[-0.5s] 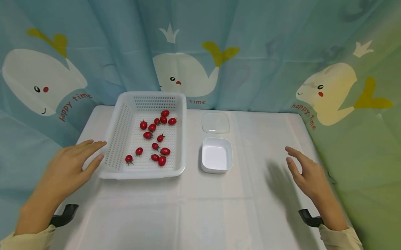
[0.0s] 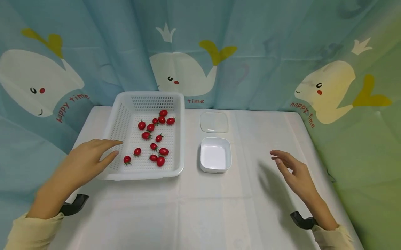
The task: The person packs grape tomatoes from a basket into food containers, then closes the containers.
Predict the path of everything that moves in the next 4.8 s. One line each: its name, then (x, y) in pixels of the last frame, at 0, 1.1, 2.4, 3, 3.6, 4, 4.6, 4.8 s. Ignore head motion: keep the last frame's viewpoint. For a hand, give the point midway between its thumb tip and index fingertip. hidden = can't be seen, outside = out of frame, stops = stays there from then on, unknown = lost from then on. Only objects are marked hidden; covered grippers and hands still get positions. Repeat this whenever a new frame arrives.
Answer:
red grape tomato: (164, 151) (164, 151) (164, 151) (164, 152) (164, 143) (163, 138) (171, 138) (175, 141)
left hand: (119, 150) (153, 144) (166, 153) (165, 154) (165, 145) (164, 140) (171, 140) (176, 143)
right hand: (274, 157) (248, 153) (230, 155) (229, 152) (231, 151) (233, 151) stops

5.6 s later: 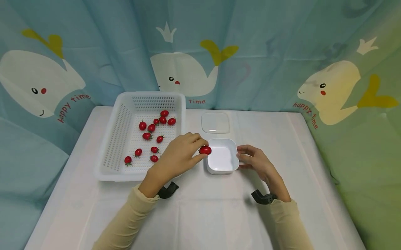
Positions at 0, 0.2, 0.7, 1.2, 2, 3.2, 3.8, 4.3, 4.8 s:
red grape tomato: (205, 150) (216, 150) (229, 153) (227, 153) (227, 156) (226, 161) stops
left hand: (207, 152) (218, 152) (231, 154) (229, 154) (228, 156) (231, 160) (233, 153) (218, 153) (189, 150)

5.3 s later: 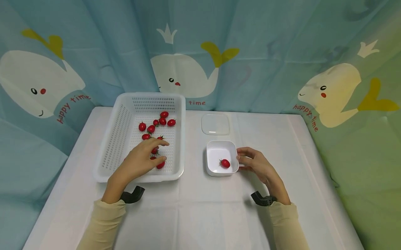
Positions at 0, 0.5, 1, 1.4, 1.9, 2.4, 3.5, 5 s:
red grape tomato: (155, 151) (155, 151) (155, 151) (153, 152) (154, 152) (159, 150) (209, 156) (225, 158)
left hand: (165, 152) (155, 155) (154, 152) (153, 155) (154, 154) (159, 153) (211, 158) (225, 159)

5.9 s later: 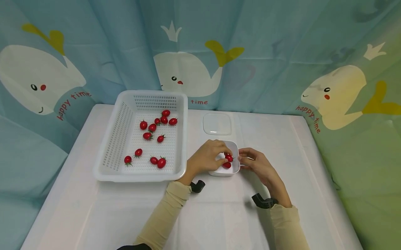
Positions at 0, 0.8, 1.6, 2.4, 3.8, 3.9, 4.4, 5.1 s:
red grape tomato: (152, 128) (152, 128) (152, 128) (152, 128) (152, 128) (152, 127) (152, 127) (164, 121)
left hand: (229, 158) (227, 158) (231, 178) (191, 153) (156, 128) (155, 128) (154, 129) (162, 123)

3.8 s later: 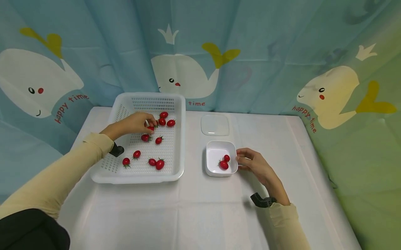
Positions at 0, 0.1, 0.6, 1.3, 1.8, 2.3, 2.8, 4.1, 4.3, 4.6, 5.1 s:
red grape tomato: (150, 128) (150, 128) (150, 128) (162, 122) (172, 117) (193, 125) (212, 139) (223, 160) (223, 160) (221, 166) (221, 166)
left hand: (154, 130) (153, 130) (152, 131) (160, 125) (172, 115) (195, 122) (214, 137) (225, 157) (225, 158) (225, 159) (227, 151)

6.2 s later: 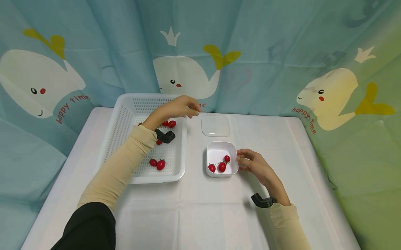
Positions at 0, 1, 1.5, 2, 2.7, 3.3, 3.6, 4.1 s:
red grape tomato: (165, 124) (165, 124) (165, 124) (165, 124) (164, 124) (163, 117) (163, 114) (168, 111)
left hand: (198, 113) (171, 112) (167, 118) (165, 122) (162, 124) (164, 118) (165, 116) (170, 113)

